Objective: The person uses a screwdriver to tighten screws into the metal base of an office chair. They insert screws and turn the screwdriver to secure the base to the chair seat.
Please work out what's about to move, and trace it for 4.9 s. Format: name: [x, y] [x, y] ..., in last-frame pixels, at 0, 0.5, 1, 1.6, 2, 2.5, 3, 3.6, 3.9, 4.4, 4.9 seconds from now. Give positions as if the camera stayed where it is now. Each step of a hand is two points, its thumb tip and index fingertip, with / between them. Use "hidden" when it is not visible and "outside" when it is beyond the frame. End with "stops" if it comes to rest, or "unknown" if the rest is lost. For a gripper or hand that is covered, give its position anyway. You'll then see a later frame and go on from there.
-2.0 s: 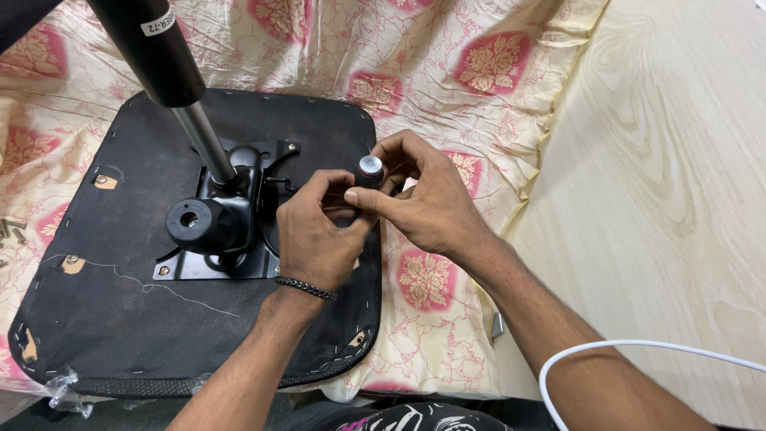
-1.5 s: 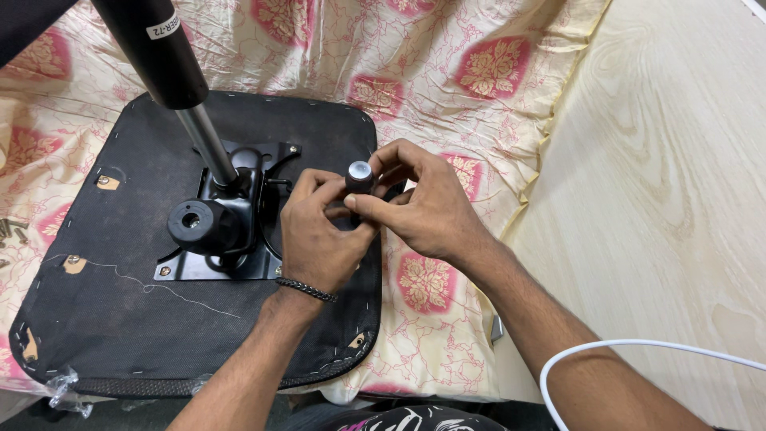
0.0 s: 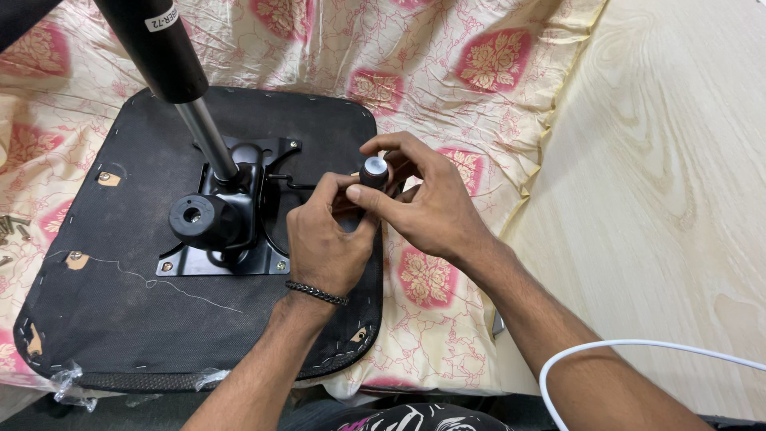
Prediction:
left hand: [379, 201]/[362, 184] [378, 202]/[356, 178] [382, 204]/[362, 178] [382, 205]/[360, 180] [381, 202]/[363, 172] [381, 200]/[367, 180] [384, 200]/[364, 171] [383, 197]/[366, 172] [385, 204]/[361, 168] [382, 200]/[368, 172] [380, 202]/[367, 175]
right hand: [359, 199]/[370, 160] [354, 200]/[380, 173] [350, 204]/[372, 174] [355, 200]/[373, 167] [360, 187]/[366, 160] [367, 182]/[372, 150] [358, 185]/[370, 160] [367, 185]/[371, 148] [362, 187]/[383, 163] [362, 183]/[376, 166] [362, 188]/[363, 163]

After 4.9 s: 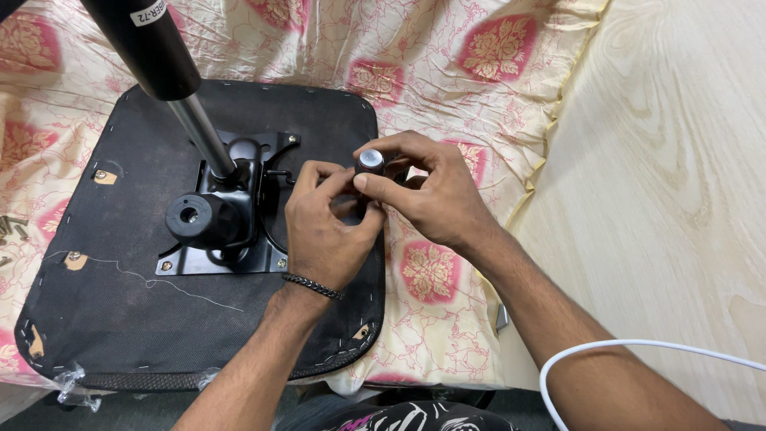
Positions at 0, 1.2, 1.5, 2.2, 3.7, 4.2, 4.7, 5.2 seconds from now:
left hand: [378, 197]/[365, 170] [377, 200]/[356, 167] [381, 203]/[362, 182] [381, 207]/[363, 184] [379, 207]/[368, 184] [389, 212]/[371, 184] [378, 202]/[359, 168] [375, 203]/[368, 170]
right hand: [360, 184]/[361, 158] [365, 188]/[364, 160] [350, 196]/[370, 169] [347, 195]/[362, 179] [351, 186]/[370, 166] [358, 181]/[373, 166] [369, 179]/[367, 159] [371, 183]/[366, 156]

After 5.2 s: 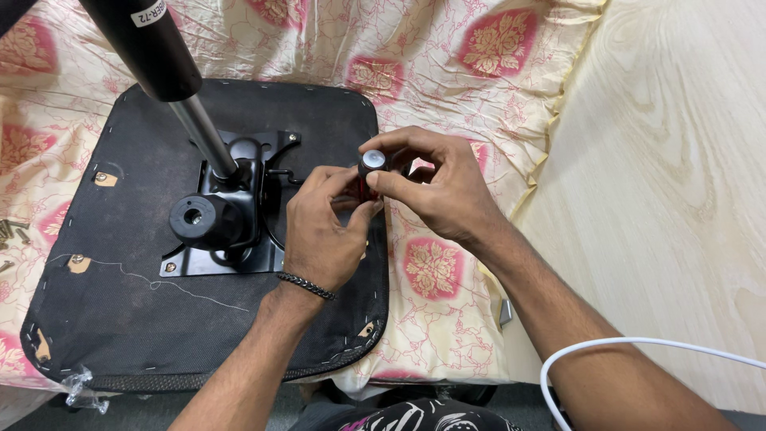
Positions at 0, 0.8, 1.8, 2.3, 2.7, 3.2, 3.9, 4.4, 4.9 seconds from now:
left hand: [377, 201]/[370, 167] [379, 201]/[353, 170] [381, 207]/[355, 175] [383, 210]/[373, 186] [381, 207]/[368, 182] [379, 208]/[368, 184] [381, 200]/[377, 177] [384, 205]/[371, 187] [369, 205]/[373, 192]
right hand: [373, 180]/[368, 153] [353, 189]/[362, 165] [371, 188]/[367, 166] [371, 187]/[364, 157] [360, 187]/[366, 161] [381, 184]/[360, 151] [358, 190]/[379, 158] [360, 189]/[371, 163] [371, 186]/[361, 159]

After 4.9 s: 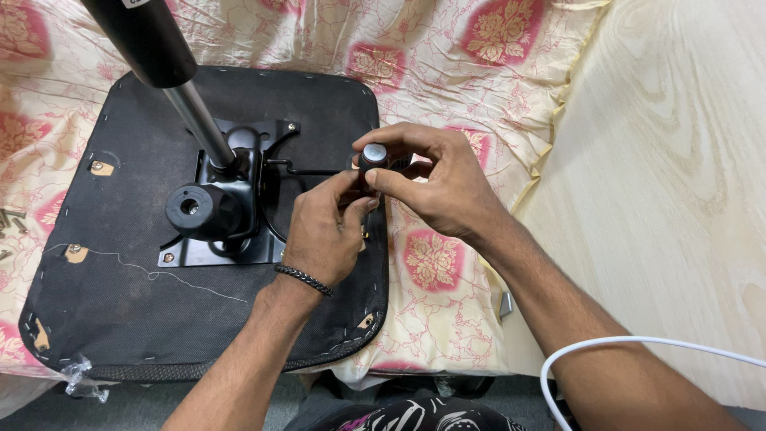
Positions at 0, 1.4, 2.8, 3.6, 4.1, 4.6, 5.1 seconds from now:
left hand: [369, 198]/[373, 183] [379, 193]/[375, 176] [382, 201]/[368, 188] [381, 198]/[369, 193] [384, 196]/[375, 185] [390, 202]/[385, 188] [389, 195]/[380, 183]
right hand: [370, 178]/[360, 150] [361, 167]/[396, 152] [360, 175]/[369, 152] [354, 181]/[375, 157] [364, 179]/[350, 148] [361, 181]/[403, 163] [369, 175]/[369, 154]

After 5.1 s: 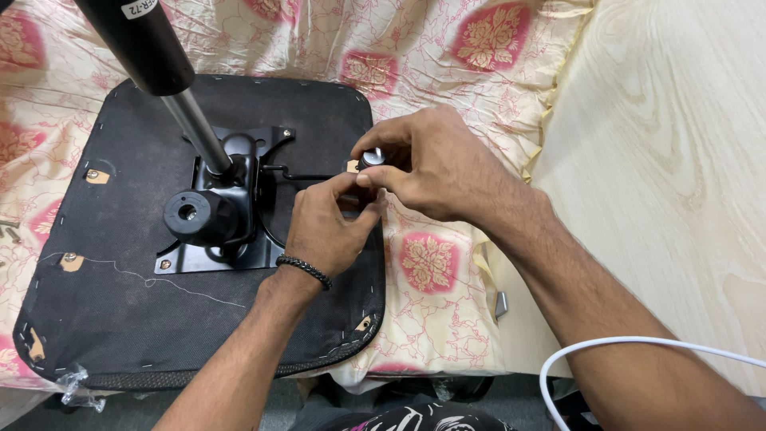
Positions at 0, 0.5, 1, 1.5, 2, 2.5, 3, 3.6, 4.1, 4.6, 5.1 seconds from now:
right hand: [364, 178]/[364, 157] [352, 169]/[374, 152] [354, 178]/[389, 166] [364, 174]/[359, 154] [357, 168]/[400, 163] [365, 173]/[369, 155] [354, 174]/[362, 141] [359, 169]/[399, 165] [368, 170]/[385, 156] [363, 169]/[376, 139] [362, 168]/[412, 170]

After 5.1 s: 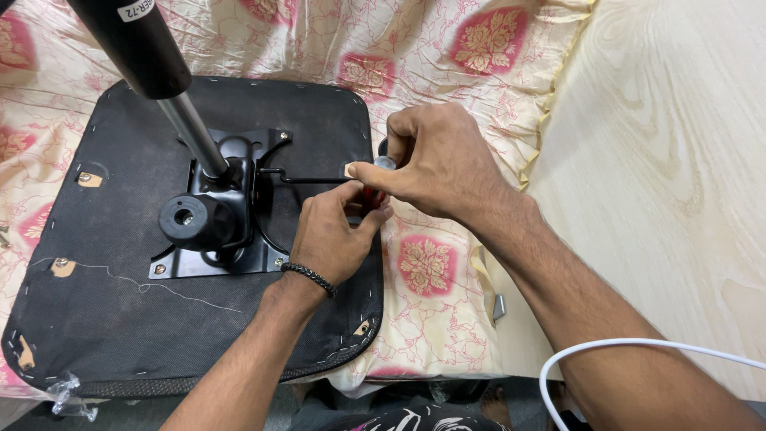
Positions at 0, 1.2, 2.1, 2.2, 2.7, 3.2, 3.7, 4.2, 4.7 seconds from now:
black and red screwdriver with silver cap: [383, 166] [368, 169] [370, 162] [371, 165] [376, 163] [365, 171] stops
right hand: [362, 170]/[412, 171] [374, 181]/[367, 156] [362, 174]/[377, 158] [356, 174]/[388, 164] [363, 172]/[373, 160] [365, 186]/[355, 160] [357, 188]/[368, 166] [348, 182]/[381, 166] [361, 188]/[357, 162]

